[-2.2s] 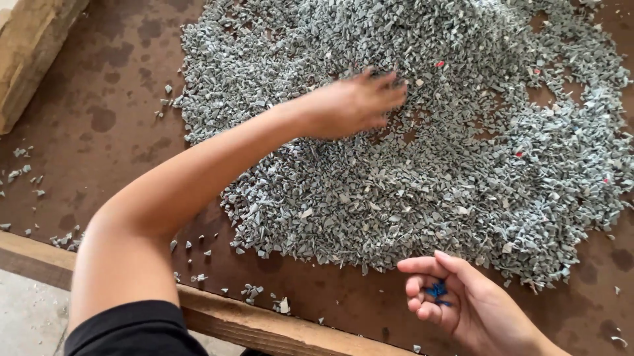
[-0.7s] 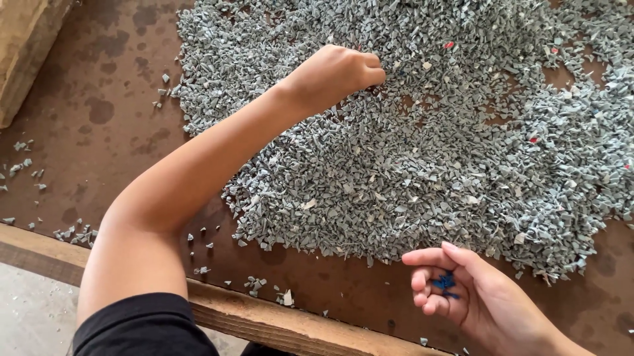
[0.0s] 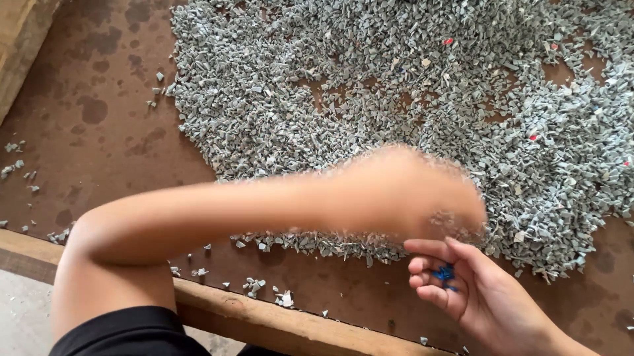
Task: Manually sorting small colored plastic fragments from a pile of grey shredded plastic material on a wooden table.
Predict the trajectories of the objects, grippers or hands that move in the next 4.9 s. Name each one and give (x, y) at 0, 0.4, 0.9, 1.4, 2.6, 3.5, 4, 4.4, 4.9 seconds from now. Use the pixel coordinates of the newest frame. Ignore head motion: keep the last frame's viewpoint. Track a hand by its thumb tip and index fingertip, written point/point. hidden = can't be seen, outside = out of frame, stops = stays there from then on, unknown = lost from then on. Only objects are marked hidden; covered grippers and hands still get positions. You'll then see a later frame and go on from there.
bunch of blue plastic fragments: (444, 275) (441, 279) (443, 276) (451, 267) (475, 254) (488, 229) (476, 243) (468, 258) (464, 254)
left hand: (450, 234)/(458, 243) (430, 137)/(424, 138) (405, 123)/(392, 141) (406, 120)/(396, 134) (514, 251)/(515, 243) (512, 280)/(490, 281) (457, 225)/(458, 222) (462, 257)/(442, 242) (458, 245)/(436, 243)
right hand: (450, 242)/(408, 247) (448, 239)/(404, 253) (450, 237)/(404, 250) (460, 228)/(413, 238) (495, 208)/(471, 195) (516, 192)/(459, 195) (528, 191)/(442, 203) (516, 197)/(443, 221) (506, 197)/(438, 219)

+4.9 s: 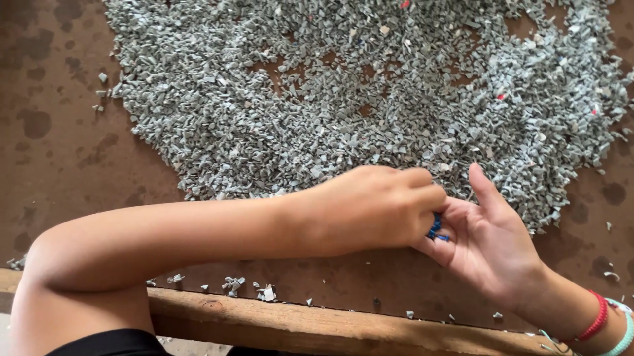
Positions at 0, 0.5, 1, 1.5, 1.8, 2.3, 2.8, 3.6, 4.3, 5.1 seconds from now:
bunch of blue plastic fragments: (435, 227) (425, 245) (425, 238) (425, 237) stops
left hand: (423, 219)/(402, 221) (358, 60)/(350, 62) (358, 50)/(359, 40) (357, 46)/(345, 33) (355, 40)/(350, 38) (363, 51)/(360, 39) (349, 30)/(346, 32) (357, 46)/(352, 51) (349, 29)/(341, 49) (360, 28)/(352, 34)
right hand: (469, 164)/(406, 195) (429, 197)/(386, 227) (429, 193)/(384, 219) (431, 191)/(386, 216) stops

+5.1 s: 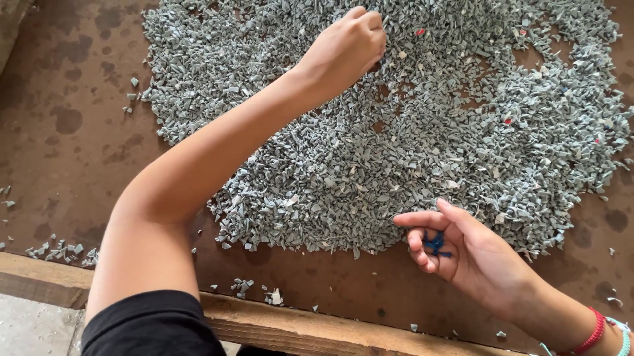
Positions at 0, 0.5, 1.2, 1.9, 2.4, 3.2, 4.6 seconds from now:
bunch of blue plastic fragments: (434, 243) (432, 252) (428, 263) (431, 257) (433, 252) (430, 250) (432, 258)
left hand: (380, 48)/(372, 54) (468, 262)/(443, 269) (370, 60)/(379, 32) (385, 137)/(400, 136) (388, 79)/(387, 80) (386, 91)/(384, 87) (379, 91)/(384, 94)
right hand: (440, 202)/(396, 223) (433, 228)/(396, 236) (431, 215)/(387, 243) (434, 210)/(392, 235) (436, 208)/(392, 233) (435, 206)/(392, 230) (439, 209)/(393, 240)

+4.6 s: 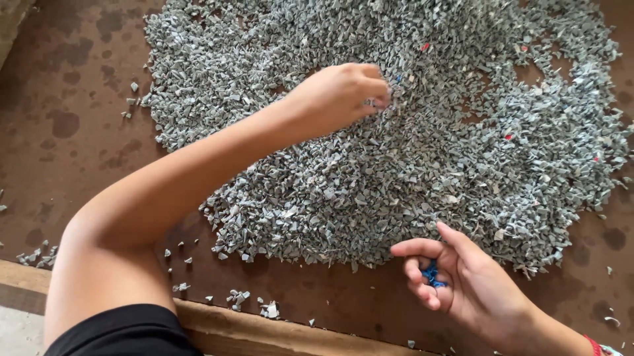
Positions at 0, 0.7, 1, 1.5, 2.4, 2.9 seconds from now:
left hand: (381, 105)/(386, 108) (387, 93)/(394, 88) (395, 88)/(394, 78) (384, 76)/(388, 80) (381, 74)/(384, 78) (436, 260)/(424, 268)
right hand: (439, 224)/(393, 255) (439, 221)/(395, 246) (437, 221)/(394, 246) (436, 221)/(395, 243) (437, 220)/(395, 241) (445, 226)/(406, 227)

